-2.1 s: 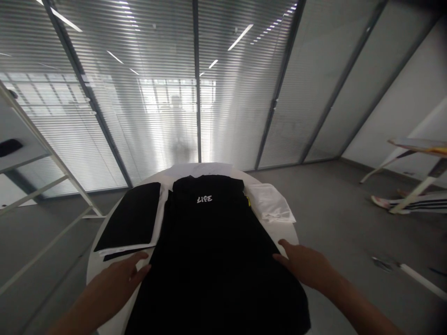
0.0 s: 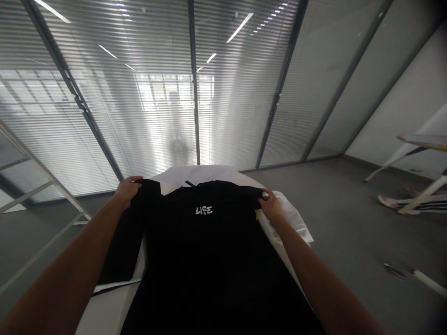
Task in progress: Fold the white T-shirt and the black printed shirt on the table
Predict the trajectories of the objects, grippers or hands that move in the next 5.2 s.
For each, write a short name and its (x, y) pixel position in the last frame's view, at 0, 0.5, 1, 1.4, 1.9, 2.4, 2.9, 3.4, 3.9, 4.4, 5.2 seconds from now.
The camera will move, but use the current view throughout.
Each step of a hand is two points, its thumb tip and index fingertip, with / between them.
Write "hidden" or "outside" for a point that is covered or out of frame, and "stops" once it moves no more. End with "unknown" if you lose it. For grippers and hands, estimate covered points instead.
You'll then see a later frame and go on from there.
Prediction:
black printed T-shirt: (208, 256) (205, 255) (206, 253) (203, 251) (206, 250) (206, 252) (207, 256) (211, 255) (211, 253) (214, 249) (216, 246)
right hand: (261, 199)/(263, 190) (265, 197)/(264, 189) (164, 206)/(164, 197) (171, 200)/(168, 195) (192, 190)/(190, 193) (186, 206)/(181, 197) (198, 215)/(193, 208) (262, 197)/(267, 197) (256, 191)/(260, 193) (256, 191)/(255, 186) (236, 187)/(233, 181)

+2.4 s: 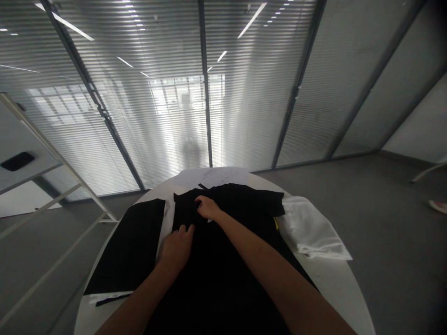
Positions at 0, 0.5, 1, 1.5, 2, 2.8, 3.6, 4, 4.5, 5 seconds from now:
black printed T-shirt: (222, 262) (223, 267) (228, 266) (228, 264) (230, 259) (233, 257) (226, 260) (226, 259) (230, 253) (235, 252)
left hand: (185, 235)/(192, 226) (197, 240)/(193, 225) (202, 246)/(196, 227) (201, 245)/(195, 227) (238, 206)/(241, 201) (228, 194)/(231, 194) (228, 227)/(231, 212) (228, 225)/(230, 216) (241, 184)/(236, 189) unknown
right hand: (200, 211)/(195, 202) (213, 222)/(208, 214) (284, 204)/(289, 204) (277, 197)/(281, 199) (276, 197)/(274, 191) (254, 193)/(250, 186) (238, 215)/(232, 213) (264, 221)/(259, 214) (263, 216)/(266, 219) (264, 218)/(264, 220)

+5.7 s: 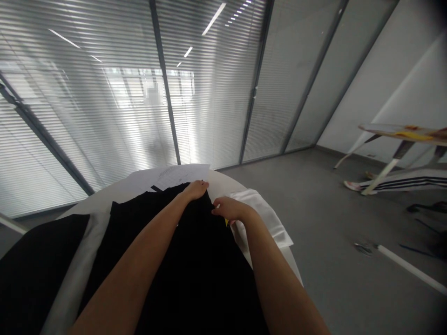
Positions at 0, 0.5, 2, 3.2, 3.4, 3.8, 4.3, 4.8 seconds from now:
black printed T-shirt: (183, 264) (179, 269) (121, 302) (174, 272) (177, 272) (173, 291) (160, 327) outside
left hand: (207, 185)/(208, 188) (197, 184)/(198, 183) (129, 203)/(122, 203) (143, 172)/(141, 163) unknown
right hand: (214, 214)/(213, 212) (208, 225)/(209, 217) outside (189, 226)/(187, 214) (194, 229)/(193, 218) (213, 298)/(218, 277) outside outside

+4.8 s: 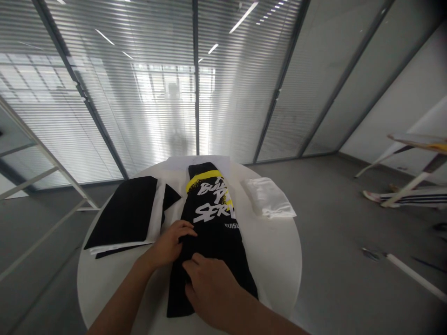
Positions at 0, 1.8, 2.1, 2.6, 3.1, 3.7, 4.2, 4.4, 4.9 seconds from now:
black printed T-shirt: (212, 237) (212, 243) (212, 241) (212, 239) (210, 233) (209, 227) (209, 229) (210, 229) (210, 225)
left hand: (180, 241)/(198, 237) (184, 220)/(180, 226) (192, 194)/(186, 197) (188, 186)/(185, 192) (195, 175)/(194, 174) (198, 169)/(196, 164) (195, 172)/(195, 167) (195, 171)/(193, 167) (195, 171)/(192, 163)
right hand: (187, 282)/(187, 278) (244, 226)/(247, 234) (228, 203)/(233, 208) (228, 204)/(232, 208) (228, 204)/(230, 207) (223, 176)/(225, 180) (213, 168)/(213, 168) (216, 171)/(217, 164) (218, 165)/(216, 163)

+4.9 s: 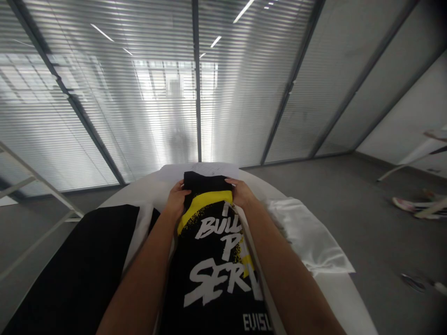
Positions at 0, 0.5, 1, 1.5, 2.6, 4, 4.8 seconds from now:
black printed T-shirt: (215, 287) (214, 288) (214, 288) (214, 288) (215, 288) (216, 330) (215, 319)
left hand: (193, 192)/(190, 180) (195, 195)/(196, 192) (190, 188)/(190, 185) (190, 186)/(189, 180) (188, 186)/(188, 180) (178, 240)/(188, 242) (182, 226)/(177, 217)
right hand: (225, 182)/(223, 179) (220, 195)/(220, 187) (225, 186)/(230, 174) (220, 186)/(221, 186) (227, 176)/(229, 173) (252, 253)/(239, 251) (245, 242)/(237, 236)

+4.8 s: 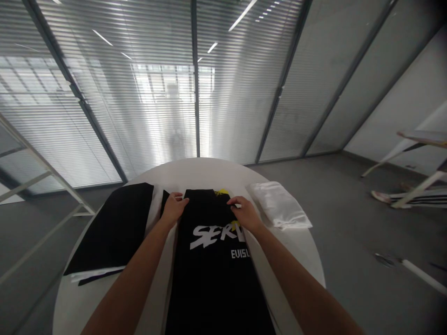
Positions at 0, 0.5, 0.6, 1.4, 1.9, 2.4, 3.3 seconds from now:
left hand: (188, 199)/(183, 194) (193, 198)/(188, 198) (193, 197)/(190, 197) (188, 189)/(187, 189) (190, 188)/(188, 186) (192, 195)/(188, 186) (198, 201)/(195, 190)
right hand: (235, 208)/(229, 204) (233, 209)/(229, 202) (233, 207)/(229, 200) (229, 191)/(226, 189) (224, 196)/(226, 185) (229, 196)/(226, 185) (212, 206)/(213, 194)

